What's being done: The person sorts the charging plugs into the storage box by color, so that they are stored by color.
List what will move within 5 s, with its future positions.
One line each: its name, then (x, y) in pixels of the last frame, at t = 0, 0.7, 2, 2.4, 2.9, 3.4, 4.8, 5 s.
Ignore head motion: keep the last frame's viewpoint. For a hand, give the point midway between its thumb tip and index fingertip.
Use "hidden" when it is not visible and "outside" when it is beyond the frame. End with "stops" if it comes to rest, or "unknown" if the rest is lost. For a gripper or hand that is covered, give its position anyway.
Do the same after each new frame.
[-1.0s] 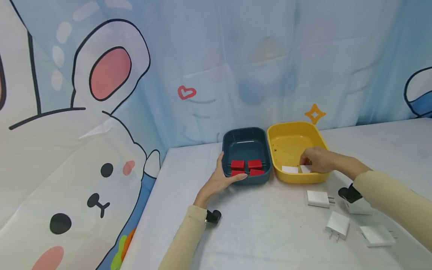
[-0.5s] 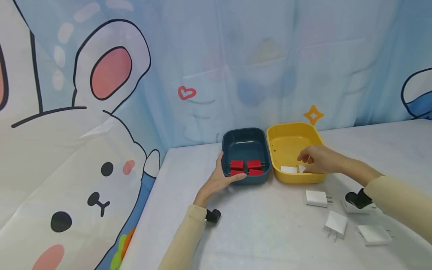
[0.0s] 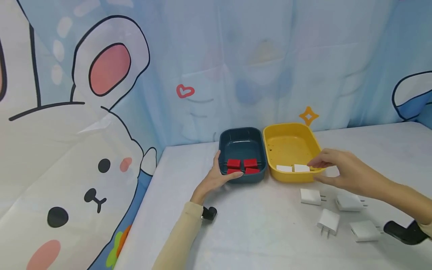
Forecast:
white charging plug: (311, 197) (310, 196) (310, 196) (311, 199) (302, 168) (305, 153) hidden (301, 160)
right hand: (320, 173) (318, 196) (317, 196) (315, 198) (309, 170) (311, 153) unknown

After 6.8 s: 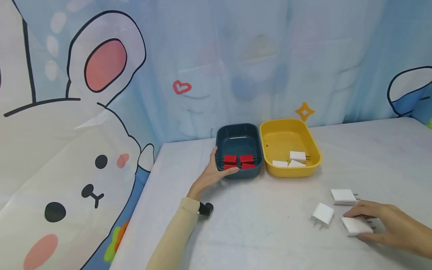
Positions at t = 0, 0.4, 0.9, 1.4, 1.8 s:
white charging plug: (356, 226) (360, 222) (321, 166) (287, 142) (280, 150)
right hand: (357, 224) (359, 219) (325, 168) (294, 145) (287, 150)

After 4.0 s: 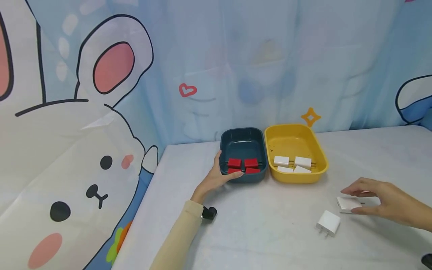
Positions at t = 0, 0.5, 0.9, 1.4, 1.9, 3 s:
white charging plug: (349, 204) (350, 205) (350, 205) (351, 205) (353, 188) hidden
right hand: (353, 200) (353, 202) (354, 203) (354, 204) (354, 187) unknown

